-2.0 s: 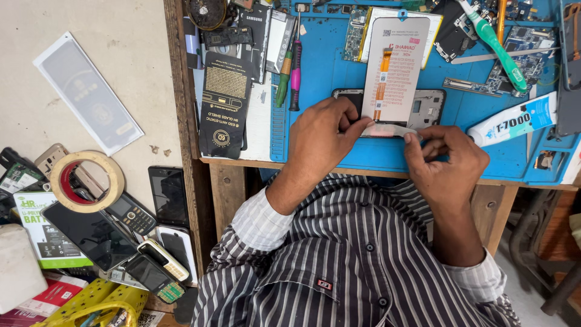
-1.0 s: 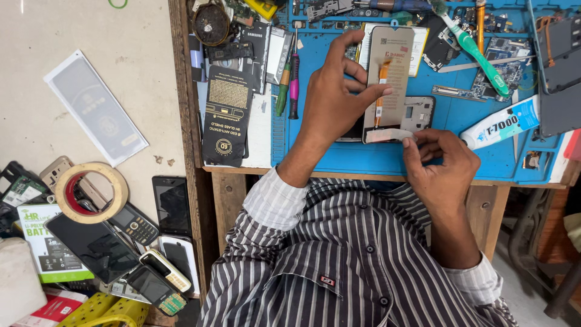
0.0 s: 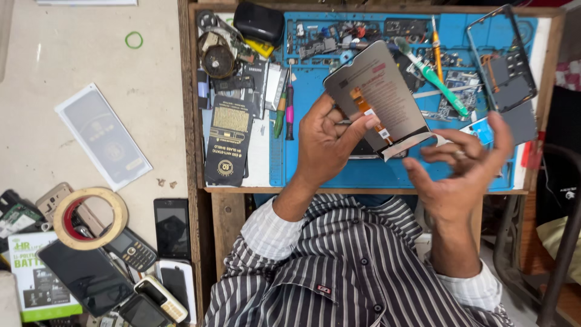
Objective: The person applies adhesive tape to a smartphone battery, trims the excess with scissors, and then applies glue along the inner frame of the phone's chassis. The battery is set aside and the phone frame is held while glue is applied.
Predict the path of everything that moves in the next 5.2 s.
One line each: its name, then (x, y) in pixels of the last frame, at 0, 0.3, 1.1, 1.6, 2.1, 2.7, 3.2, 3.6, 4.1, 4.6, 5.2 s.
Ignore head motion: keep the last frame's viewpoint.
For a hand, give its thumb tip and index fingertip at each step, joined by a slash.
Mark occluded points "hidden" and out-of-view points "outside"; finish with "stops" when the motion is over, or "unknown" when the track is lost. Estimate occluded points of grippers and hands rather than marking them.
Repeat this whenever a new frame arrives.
phone display panel with orange flex cable: (378, 98) (385, 102) (370, 106) (357, 107) (348, 105) (379, 107) (372, 120) (309, 119) (242, 136) (312, 110) (326, 112)
strip of masking tape: (406, 145) (418, 142) (406, 142) (399, 138) hidden hidden hidden hidden (285, 158) (344, 149) (354, 147)
blue-handled scissors: hidden hidden hidden hidden hidden outside outside outside outside (492, 97) (444, 128)
left hand: (369, 119)/(361, 90) (376, 121)/(367, 92) (401, 137)/(394, 111) (383, 129)/(375, 85) (373, 123)/(371, 117) (395, 119)/(393, 110) (318, 175)/(310, 165) (255, 201)/(244, 193) (246, 150)/(222, 120) (330, 121)/(325, 89) (341, 124)/(288, 82)
right hand: (404, 159)/(484, 120) (398, 146)/(420, 118) (412, 130)/(408, 135) (382, 145)/(392, 131) (377, 137)/(382, 118) (335, 200)/(323, 173) outside outside outside (467, 124)/(476, 101) (424, 147)/(430, 127)

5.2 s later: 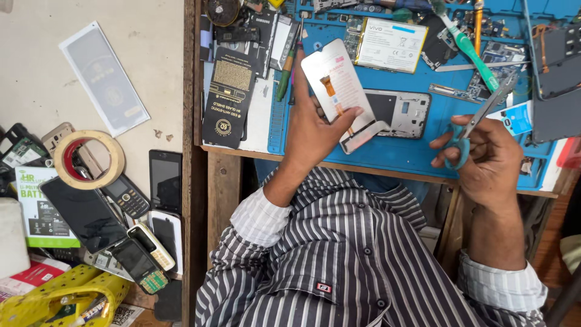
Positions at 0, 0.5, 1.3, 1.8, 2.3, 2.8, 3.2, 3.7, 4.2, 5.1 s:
phone display panel with orange flex cable: (340, 94) (339, 94) (349, 98) (360, 96) (351, 80) (358, 77) (354, 77) (352, 77) (350, 77) (347, 75)
strip of masking tape: (365, 136) (365, 134) (369, 138) (375, 134) (382, 140) (386, 137) (384, 138) (382, 140) stops
blue-handled scissors: (472, 125) (466, 133) (450, 146) (456, 173) (440, 175) (419, 159) (412, 156) (410, 153) (410, 152) (409, 148)
left hand: (354, 109)/(301, 55) (359, 109)/(288, 54) (340, 94)/(316, 57) (366, 115)/(371, 71) (403, 127)/(401, 122) (406, 129)/(403, 123) (407, 127)/(401, 123) (406, 129)/(403, 124) (406, 129)/(402, 124) (407, 125)/(400, 122)
right hand: (445, 145)/(456, 123) (442, 150)/(454, 128) (443, 157)/(448, 139) (447, 190)/(463, 169) (436, 193)/(449, 170) (420, 182)/(432, 161) (415, 181)/(424, 153) (411, 177)/(421, 149) (410, 175)/(420, 148) (412, 170)/(419, 144)

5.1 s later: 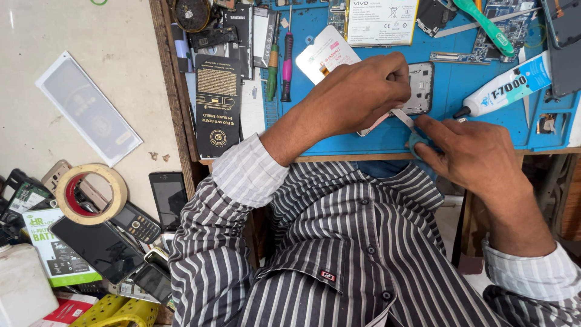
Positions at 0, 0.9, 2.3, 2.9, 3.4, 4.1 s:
phone display panel with orange flex cable: (333, 60) (355, 107) (343, 87) (337, 93) (339, 103) (212, 106)
strip of masking tape: (375, 124) (375, 124) (382, 117) (384, 116) (387, 122) (258, 70)
small piece of masking tape: hidden hidden (304, 70) (299, 71) (185, 68) (98, 150)
blue-handled scissors: (411, 127) (457, 78) outside stops
left hand: (404, 105)/(397, 103) (378, 87)/(377, 78) (300, 63)/(300, 56) (292, 66)/(294, 59) (178, 63)/(191, 57) (84, 149)/(95, 139)
right hand: (418, 150)/(422, 121) (453, 113)/(483, 100) (398, 100)/(405, 88) (372, 131)/(396, 82) (361, 140)/(380, 90) (264, 106)/(217, 61)

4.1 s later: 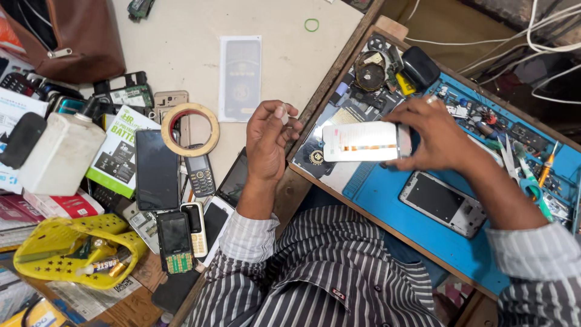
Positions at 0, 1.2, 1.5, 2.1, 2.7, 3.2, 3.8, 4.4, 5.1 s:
phone display panel with orange flex cable: (365, 142) (385, 130) stops
strip of masking tape: (404, 142) (421, 131) stops
small piece of masking tape: (281, 114) (426, 175) (470, 208) (510, 210) (514, 202) (516, 196) (513, 193) (509, 203) (505, 196)
grey and black phone chassis: (442, 203) (442, 203) (442, 203) (439, 193) (436, 187) (449, 184) (441, 204) (446, 210) (445, 210)
left hand: (278, 108)/(284, 107) (420, 171)/(422, 165) (470, 207)/(473, 202) (432, 218)/(477, 175) (446, 218)/(497, 190) (487, 176)/(489, 162) (490, 194)/(501, 176) (501, 213)/(518, 199) (500, 207)/(508, 194)
right hand: (394, 166)/(386, 119) (436, 209)/(457, 154) (461, 223)/(485, 202) (503, 211)/(510, 212) (485, 206)/(516, 193) (502, 201)/(529, 197) (512, 193)/(526, 191) (507, 201)/(538, 187) (497, 197)/(506, 190)

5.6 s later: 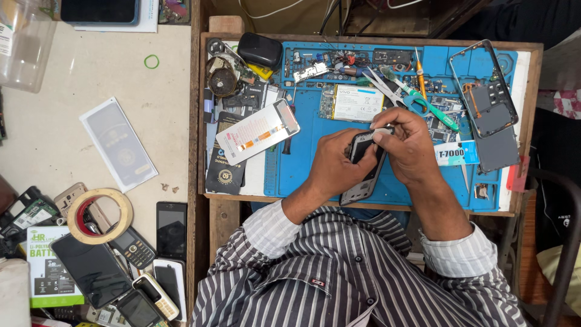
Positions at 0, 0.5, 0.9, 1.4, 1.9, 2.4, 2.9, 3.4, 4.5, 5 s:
small piece of masking tape: (381, 134) (380, 134) (380, 134) (371, 128) (370, 131) (375, 133) (375, 136) (376, 136) (410, 127) (399, 131)
left hand: (374, 149)/(374, 135) (372, 150)/(374, 135) (372, 151)/(373, 137) (368, 137)/(365, 121) (366, 140)/(368, 130) (370, 141)/(368, 133) (373, 144)/(370, 136) (372, 144)/(370, 136) (360, 138)/(361, 126) (364, 140)/(364, 129)
right hand: (376, 138)/(378, 128) (376, 138)/(377, 129) (375, 138)/(376, 128) (378, 134)/(380, 121) (375, 135)/(377, 123) (371, 136)/(372, 127) (372, 140)/(376, 130) (374, 138)/(377, 128) (415, 129)/(423, 111) (396, 129)/(404, 126)

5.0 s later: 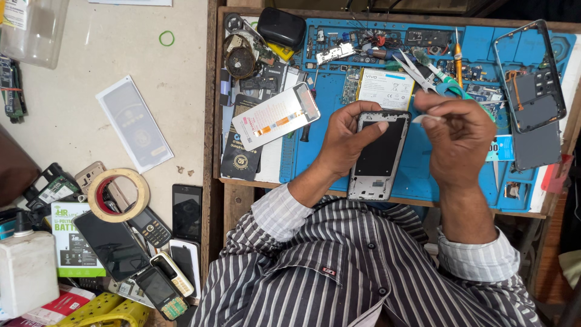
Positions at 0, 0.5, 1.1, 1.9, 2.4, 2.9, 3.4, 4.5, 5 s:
small piece of masking tape: (425, 118) (393, 119) (373, 114) (391, 106) (392, 105) (388, 102) (381, 109) (424, 122) (401, 108)
grey and black phone chassis: (379, 155) (378, 156) (370, 154) (373, 148) (375, 148) (374, 143) (370, 142) (373, 142) (378, 145)
left hand: (384, 126)/(385, 114) (387, 128)/(386, 115) (387, 116)/(380, 105) (388, 113)/(387, 101) (390, 112)/(388, 100) (391, 111)/(387, 100) (381, 111)/(378, 98) (373, 110)/(370, 98) (382, 118)/(378, 105)
right hand: (421, 116)/(431, 113) (393, 118)/(398, 109) (386, 105)/(385, 100) (392, 108)/(392, 102) (393, 107)/(394, 100) (390, 105)/(393, 97) (395, 116)/(398, 114) (422, 119)/(427, 115) (406, 107)/(416, 108)

